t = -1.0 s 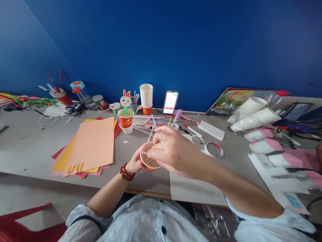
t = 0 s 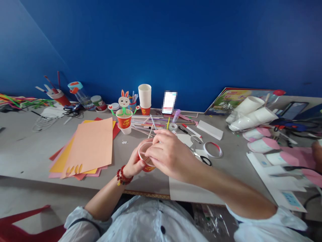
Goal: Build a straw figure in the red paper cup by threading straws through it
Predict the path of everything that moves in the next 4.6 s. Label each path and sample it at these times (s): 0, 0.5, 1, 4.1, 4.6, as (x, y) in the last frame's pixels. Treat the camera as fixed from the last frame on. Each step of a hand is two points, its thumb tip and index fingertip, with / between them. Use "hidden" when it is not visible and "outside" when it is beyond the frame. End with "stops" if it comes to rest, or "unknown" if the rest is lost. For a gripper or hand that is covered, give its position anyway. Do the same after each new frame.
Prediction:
left hand: (146, 163)/(155, 143) (136, 157)/(155, 143) (142, 159)/(157, 145) unknown
right hand: (150, 153)/(150, 161) (152, 150)/(147, 154) (148, 151)/(149, 160) (146, 149)/(147, 154) (148, 150)/(150, 156)

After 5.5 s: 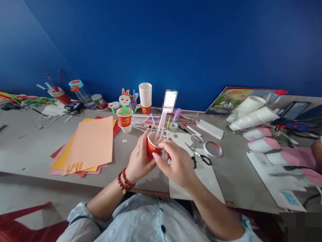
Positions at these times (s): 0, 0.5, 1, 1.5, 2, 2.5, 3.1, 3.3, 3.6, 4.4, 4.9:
bundle of pink and white straws: (160, 129) (156, 127) (154, 126) (160, 130) (168, 137) (163, 133) (154, 128) (158, 130) stops
black-handled scissors: (196, 155) (196, 155) (196, 155) (196, 155) (196, 155) (196, 155) (196, 155) (198, 157) (202, 157) (182, 159) (182, 160)
left hand: (159, 153)/(149, 130) (158, 152)/(147, 131) (159, 150)/(146, 132) (159, 154)/(152, 134) (160, 164)/(158, 139) (157, 158)/(154, 135) (152, 149)/(144, 133) (152, 148)/(147, 134) (151, 149)/(147, 134) (157, 155)/(147, 134) (157, 154)/(147, 134)
right hand: (158, 153)/(157, 149) (161, 151)/(158, 148) (161, 150)/(159, 149) (163, 150)/(160, 153) (163, 156)/(162, 159) (164, 153)/(159, 156) (196, 162)/(202, 159) (201, 164)/(204, 164) (205, 163)/(205, 160) (191, 165)/(192, 160) (192, 166)/(192, 162)

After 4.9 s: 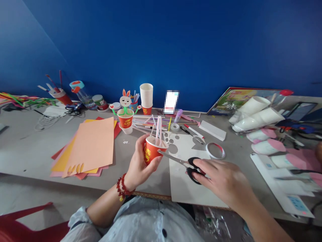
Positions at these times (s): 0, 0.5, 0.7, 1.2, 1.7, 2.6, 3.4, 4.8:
red paper cup: (154, 151) (153, 151) (153, 151) (154, 152) (152, 151) (158, 157) (161, 164) (163, 169)
bundle of pink and white straws: (158, 131) (157, 130) (158, 130) (159, 132) (155, 130) (172, 144) hidden (169, 168)
black-handled scissors: (185, 163) (182, 165) (182, 165) (182, 166) (175, 175) (187, 172) stops
left hand: (159, 157)/(148, 136) (157, 156)/(147, 136) (158, 156)/(146, 135) (157, 157)/(147, 136) (155, 153)/(144, 136) (154, 164)/(155, 143) (160, 171)/(165, 149) (153, 172)/(165, 153)
right hand: (195, 170)/(195, 166) (192, 170)/(192, 169) (191, 169)/(190, 167) (188, 170)/(191, 173) (179, 182)/(182, 191) (191, 160)/(188, 162) (168, 162)/(172, 167) (176, 162)/(174, 164)

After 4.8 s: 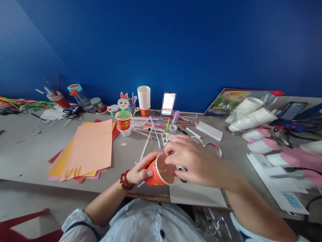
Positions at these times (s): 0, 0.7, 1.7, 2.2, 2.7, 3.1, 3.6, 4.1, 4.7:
red paper cup: (161, 170) (162, 178) (163, 182) (161, 176) (160, 170) (161, 173) (159, 168) (152, 162) (151, 165)
bundle of pink and white straws: (166, 169) (171, 166) (168, 165) (164, 158) (171, 158) (176, 161) (167, 152) (158, 149) (150, 147)
left hand: (150, 173)/(162, 154) (147, 188)/(161, 159) (147, 187)/(164, 163) (141, 188)/(162, 161) (152, 189)/(162, 155) (154, 193)/(166, 160) (146, 180)/(161, 155) (149, 160)/(157, 147) (154, 152)/(159, 149)
right hand: (173, 163)/(171, 164) (181, 163)/(176, 153) (175, 159)/(168, 146) (171, 153)/(165, 136) (173, 175)/(173, 182) (175, 178)/(171, 183) (170, 171)/(165, 172) (165, 164)/(157, 163) (161, 162)/(154, 160)

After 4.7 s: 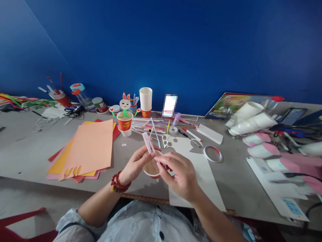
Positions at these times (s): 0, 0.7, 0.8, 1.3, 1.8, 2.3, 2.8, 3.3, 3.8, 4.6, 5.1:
red paper cup: (153, 166) (155, 158) (156, 159) (156, 158) (161, 162) stops
bundle of pink and white straws: (150, 149) (149, 144) (136, 134) (139, 140) (154, 146) (154, 147) (154, 149) (154, 149) (155, 153) (157, 148) (163, 148)
left hand: (155, 153)/(160, 150) (152, 143)/(157, 140) (141, 133)/(145, 129) (140, 131)/(141, 129) (158, 142)/(159, 140) (162, 150)/(160, 144) (161, 153)/(160, 147) (161, 155)/(160, 149) (160, 154)/(162, 154) (160, 148)/(166, 144) (160, 158)/(161, 153)
right hand: (161, 164)/(155, 161) (152, 167)/(158, 166) (154, 163)/(161, 164) (161, 155)/(163, 156) (163, 158)/(161, 156) (165, 157)/(164, 157) (166, 153)/(166, 157) (165, 156)/(165, 159) (164, 160)/(163, 161) (163, 155)/(163, 153) (162, 151)/(163, 153)

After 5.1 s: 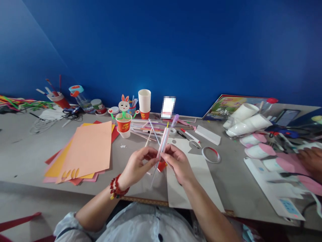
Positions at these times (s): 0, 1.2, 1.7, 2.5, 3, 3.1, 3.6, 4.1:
left hand: (159, 159)/(160, 154) (159, 154)/(154, 156) (155, 149)/(154, 154) (157, 158)/(156, 160) stops
right hand: (160, 153)/(162, 154) (158, 160)/(155, 159) (158, 157)/(157, 157) (160, 153)/(158, 156) stops

